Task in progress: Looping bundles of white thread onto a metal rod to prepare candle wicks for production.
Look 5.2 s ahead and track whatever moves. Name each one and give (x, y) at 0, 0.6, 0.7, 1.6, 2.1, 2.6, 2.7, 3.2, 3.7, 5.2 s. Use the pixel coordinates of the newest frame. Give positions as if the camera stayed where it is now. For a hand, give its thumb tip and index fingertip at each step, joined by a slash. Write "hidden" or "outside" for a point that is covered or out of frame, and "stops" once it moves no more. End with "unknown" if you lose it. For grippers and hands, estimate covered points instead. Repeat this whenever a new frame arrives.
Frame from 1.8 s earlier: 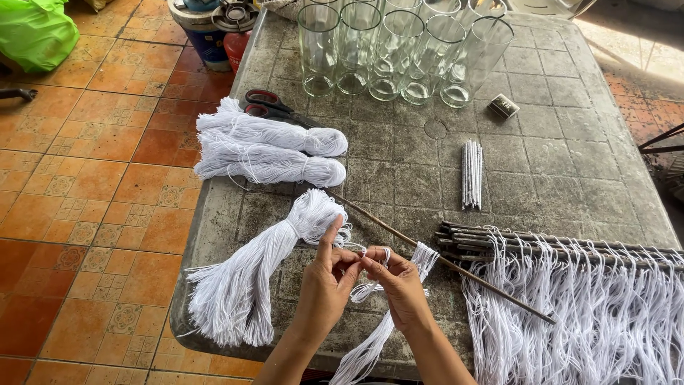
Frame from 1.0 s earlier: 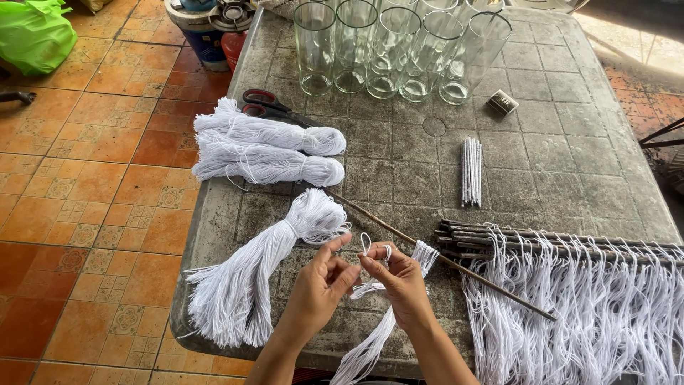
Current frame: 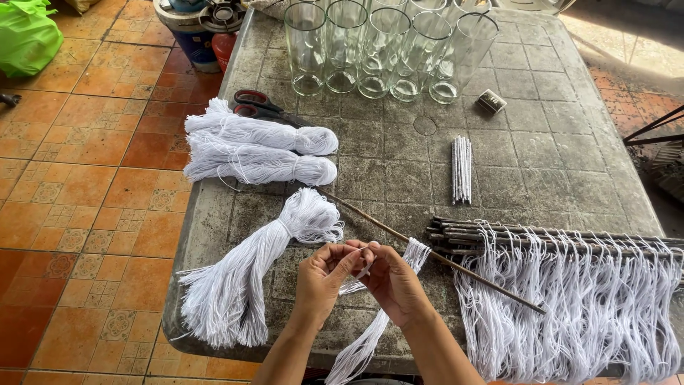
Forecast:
small bunch of looped white threads: (361, 274) (365, 261) (366, 280) (349, 286) (367, 279) (381, 249) (400, 247) (409, 256) (394, 260) (386, 251)
single white wick strand: hidden hidden hidden hidden (349, 243) (331, 281) (374, 242) (377, 234) (359, 271) (361, 248)
left hand: (361, 261)/(362, 257) (359, 288)/(356, 296) (351, 304)/(347, 319) (313, 231)/(320, 223) (319, 237)/(323, 225) (337, 233)/(361, 217) (351, 244)/(377, 225) (337, 250)/(343, 249) (328, 223)/(345, 227) (361, 251)/(354, 252)
right hand: (372, 247)/(357, 250) (383, 230)/(357, 226) (393, 227)/(372, 224) (334, 229)/(339, 228) (375, 253)/(374, 252) (388, 258)/(386, 246) (395, 237)/(396, 229) (425, 243)/(426, 237) (379, 304)/(380, 299) (364, 261)/(361, 254)

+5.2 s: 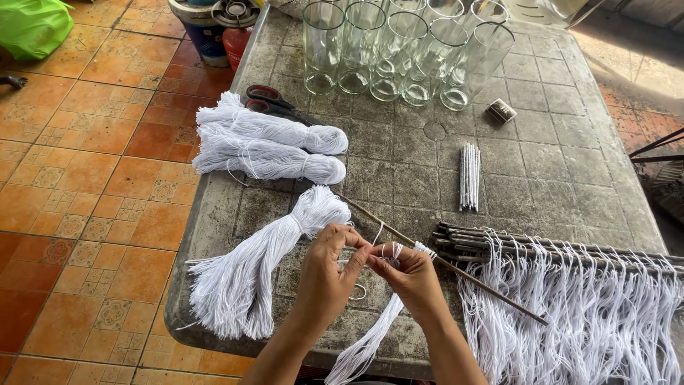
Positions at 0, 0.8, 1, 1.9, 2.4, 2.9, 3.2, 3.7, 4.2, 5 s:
small bunch of looped white threads: (393, 252) (394, 253) (394, 250) (384, 256) (413, 264) (413, 263) (383, 247) (399, 261) (387, 258) (379, 281)
single white wick strand: (369, 248) (369, 251) (368, 255) (361, 268) (381, 249) (369, 238) (355, 256) (346, 256) (336, 268) (317, 258)
left hand: (370, 251)/(362, 252) (367, 261)/(364, 261) (371, 268)/(368, 268) (365, 251)/(363, 253) (341, 266)/(351, 272) (306, 240)/(300, 240) (354, 261)/(353, 256) (349, 261)/(344, 261) (366, 283)/(369, 286) (375, 278)/(369, 279)
right hand: (371, 262)/(368, 254) (373, 264)/(369, 260) (377, 258)/(370, 250) (367, 269)/(366, 273) (420, 236)/(422, 242) (429, 239)/(438, 234) (366, 267)/(364, 247) (377, 265)/(381, 227) (368, 271)/(364, 262) (379, 259)/(381, 254)

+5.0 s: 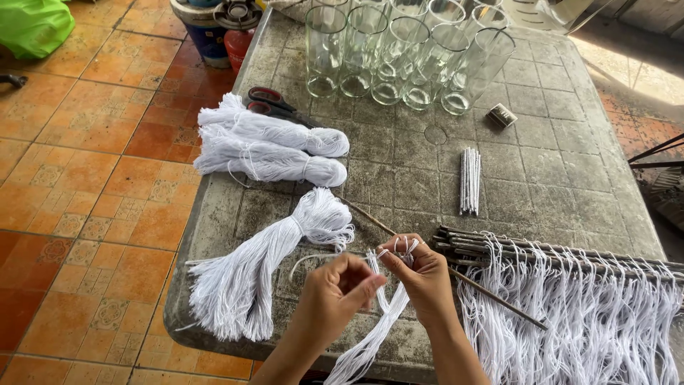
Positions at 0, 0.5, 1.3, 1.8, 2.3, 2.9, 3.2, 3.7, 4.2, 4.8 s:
small bunch of looped white threads: (382, 280) (379, 283) (379, 287) (380, 306) (381, 307) (380, 307) (382, 309) (384, 290) (368, 289) (382, 261)
single white wick strand: (321, 257) (362, 256) (365, 259) (367, 257) (363, 257) (359, 259) (360, 255) (366, 255) (369, 259) hidden
left hand: (378, 277)/(372, 278) (365, 260)/(362, 259) (368, 270)/(367, 261) (366, 268)/(365, 268) (353, 254)/(358, 252) (353, 254)/(355, 249) (347, 249)/(351, 246) (364, 261)/(361, 260) (369, 257)/(369, 252) (373, 271)/(370, 269)
right hand: (382, 259)/(384, 254) (378, 264)/(380, 261) (382, 258)/(374, 262) (379, 254)/(375, 266) (374, 260)/(374, 267) (371, 262)/(365, 265) (379, 260)/(368, 264) (372, 264)/(367, 262) (380, 258)/(373, 259) (398, 243)/(362, 231)

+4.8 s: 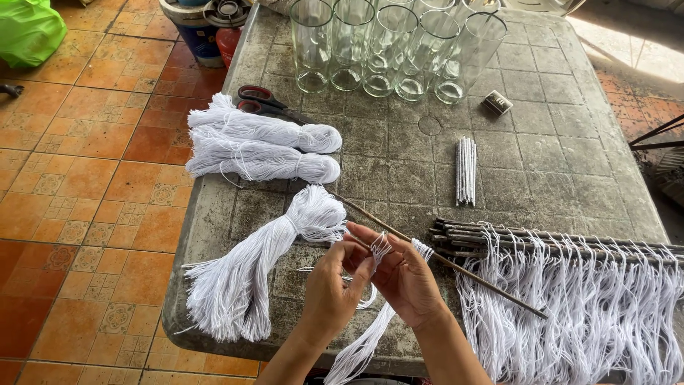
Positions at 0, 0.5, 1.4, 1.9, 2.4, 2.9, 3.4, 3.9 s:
small bunch of looped white threads: (377, 257) (376, 259) (353, 281) (347, 283) (348, 279) (397, 295) (448, 296) (402, 275)
single white wick strand: hidden hidden hidden hidden (347, 245) (386, 253) (377, 256) (350, 265)
left hand: (368, 267)/(365, 265) (381, 272)/(369, 256) (323, 233)/(331, 228) (325, 221)/(330, 215) (323, 229)/(329, 216) (355, 235)/(371, 217) (317, 255)/(317, 243) (339, 273)/(353, 272)
right hand: (392, 238)/(356, 227) (391, 240)/(362, 229) (353, 225)/(351, 220) (343, 223)/(346, 222) (364, 255)/(369, 256) (399, 270)/(400, 266) (456, 252)/(459, 251) (379, 268)/(375, 255)

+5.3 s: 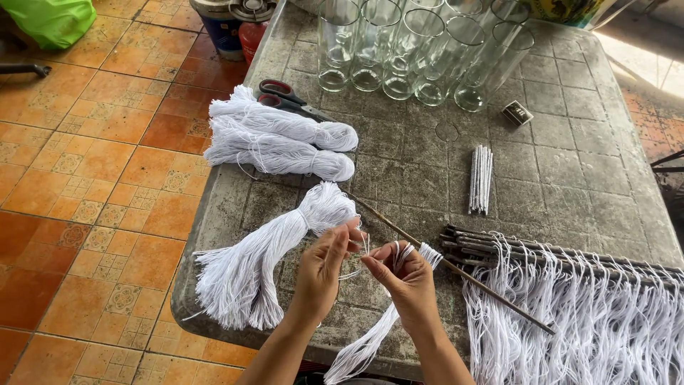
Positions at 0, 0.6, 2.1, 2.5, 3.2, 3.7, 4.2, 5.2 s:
small bunch of looped white threads: (400, 255) (429, 288) (398, 283) (395, 289) (381, 290) (381, 289) (383, 275) (389, 262)
single white wick strand: (363, 248) (379, 249) (379, 248) (376, 247) (370, 249) (373, 252) (374, 247) (341, 262)
left hand: (353, 246)/(361, 233) (343, 241)/(345, 246) (384, 261)/(376, 260) (374, 250)/(373, 248) (366, 247)/(367, 247) (355, 239)/(357, 239) (363, 250)/(363, 250) (379, 256)/(393, 253)
right hand: (371, 264)/(379, 258) (418, 243)/(425, 239) (386, 254)/(388, 246) (388, 254)/(385, 251) (384, 250)/(380, 257) (390, 250)/(377, 256) (389, 248)/(376, 247) (399, 238)/(373, 239)

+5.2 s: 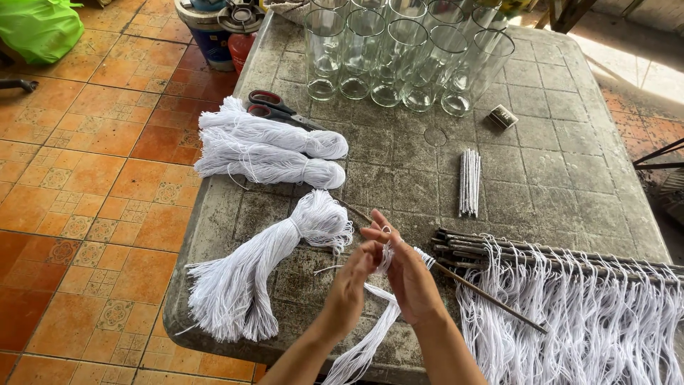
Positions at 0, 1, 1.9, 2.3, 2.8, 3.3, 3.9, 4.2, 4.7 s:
small bunch of looped white threads: (383, 265) (362, 286) (410, 340) (430, 292) (405, 287) (398, 286) (394, 277) (396, 275) (384, 260)
single white wick strand: hidden hidden (361, 299) (387, 243) (384, 265) (389, 262) (393, 261) (396, 261) (403, 259)
left hand: (373, 259)/(387, 256) (332, 251)/(337, 243) (329, 233)/(338, 224) (335, 248)/(343, 230) (304, 253)/(307, 242) (297, 261)/(301, 251) (320, 255)/(315, 243) (340, 266)/(349, 262) (354, 274)/(358, 276)
right hand: (392, 240)/(367, 243) (358, 242)/(359, 235) (467, 354)/(461, 364) (444, 232)/(444, 228) (324, 283)/(326, 264) (328, 270)/(333, 268) (341, 273)/(347, 269) (346, 272)/(351, 267) (355, 267)/(352, 265)

